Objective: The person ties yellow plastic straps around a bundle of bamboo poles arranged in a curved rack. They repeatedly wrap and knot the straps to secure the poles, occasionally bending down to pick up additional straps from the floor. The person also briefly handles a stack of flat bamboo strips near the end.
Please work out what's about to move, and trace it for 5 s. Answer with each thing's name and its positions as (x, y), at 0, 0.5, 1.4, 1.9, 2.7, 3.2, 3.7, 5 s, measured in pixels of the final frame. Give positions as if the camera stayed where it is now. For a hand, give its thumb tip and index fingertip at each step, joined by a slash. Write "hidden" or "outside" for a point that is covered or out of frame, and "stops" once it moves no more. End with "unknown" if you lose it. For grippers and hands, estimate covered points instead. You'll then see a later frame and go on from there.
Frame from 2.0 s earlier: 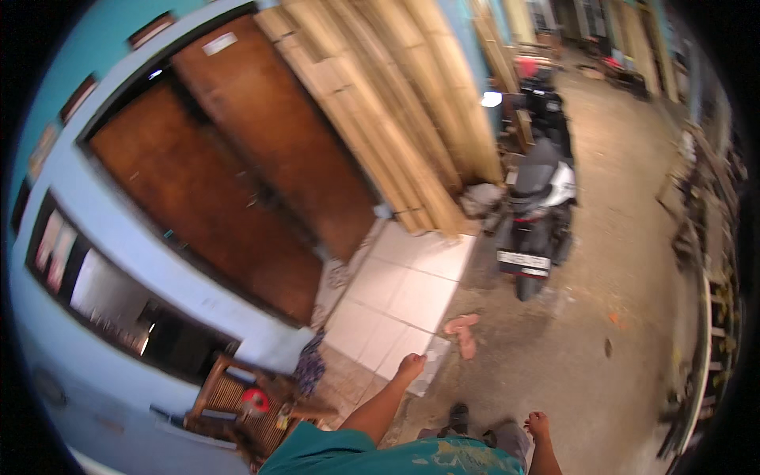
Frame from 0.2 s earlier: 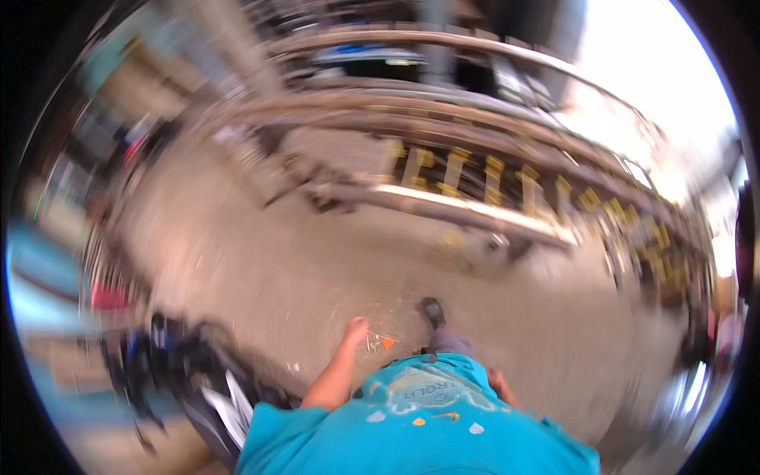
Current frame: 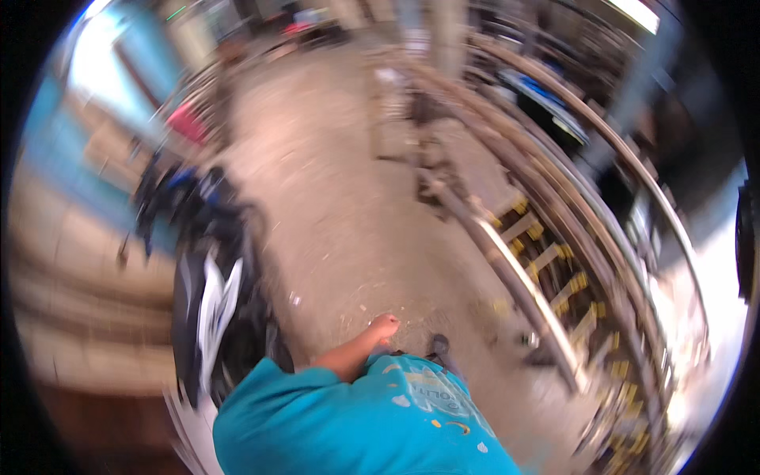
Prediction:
left hand: (396, 324)/(394, 323) (358, 343)/(360, 347) (293, 260)/(296, 269) (302, 252)/(300, 266) (303, 236)/(307, 239) (309, 237)/(315, 240) (315, 262)/(322, 264) (368, 358)/(373, 362)
right hand: (463, 406)/(461, 407) (508, 278)/(506, 281) (390, 208)/(394, 208) (329, 142)/(331, 146) (323, 161)/(326, 163) (333, 180)/(338, 183) (309, 184)/(313, 186) (280, 305)/(284, 298)

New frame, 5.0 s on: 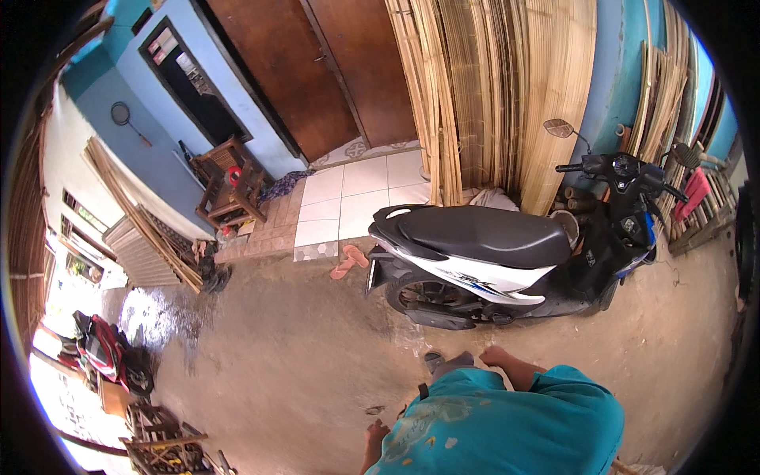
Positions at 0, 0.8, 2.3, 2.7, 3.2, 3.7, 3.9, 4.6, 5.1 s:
bundle of long flat bamboo strips: (431, 77) (431, 77) (431, 77) (431, 77) (427, 27) (430, 31) (431, 31) (431, 35) (424, 36)
left hand: (384, 422)/(380, 422) (296, 350)/(299, 355) (362, 148)/(359, 153) (412, 74)/(414, 73) (434, 60)/(434, 63) (437, 59)/(432, 65) (436, 60)/(435, 66) (431, 64)/(432, 70) (414, 54)/(414, 58)
right hand: (480, 360)/(487, 364) (402, 335)/(411, 342) (387, 143)/(397, 152) (411, 95)/(431, 102) (429, 78)/(450, 74) (429, 78)/(448, 74) (428, 77)/(446, 75) (428, 74)/(439, 77) (427, 79)/(434, 81)

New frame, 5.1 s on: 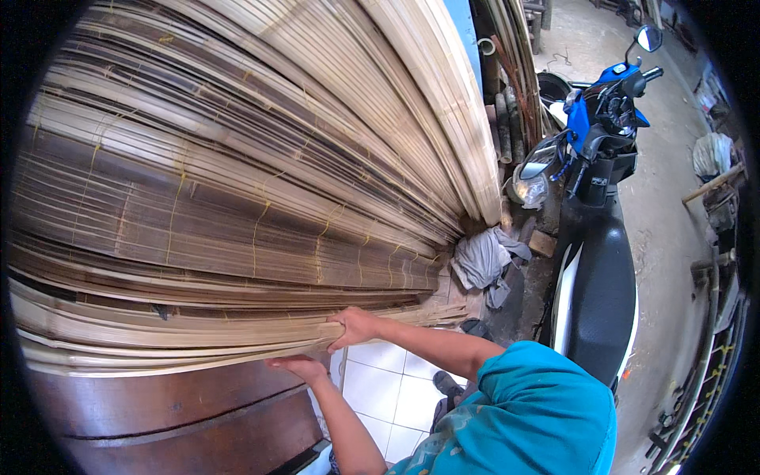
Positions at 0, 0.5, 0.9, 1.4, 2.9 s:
bundle of long flat bamboo strips: (243, 344) (201, 325) (180, 317) (215, 317) (298, 434)
left hand: (275, 362)/(268, 346) (283, 335)/(278, 341) (276, 344)/(281, 341) (299, 338)/(303, 320) (303, 408)/(317, 392)
right hand: (334, 349)/(332, 328) (323, 337)/(317, 315) (319, 336)/(315, 319) (331, 342)/(321, 317) (368, 408)/(353, 385)

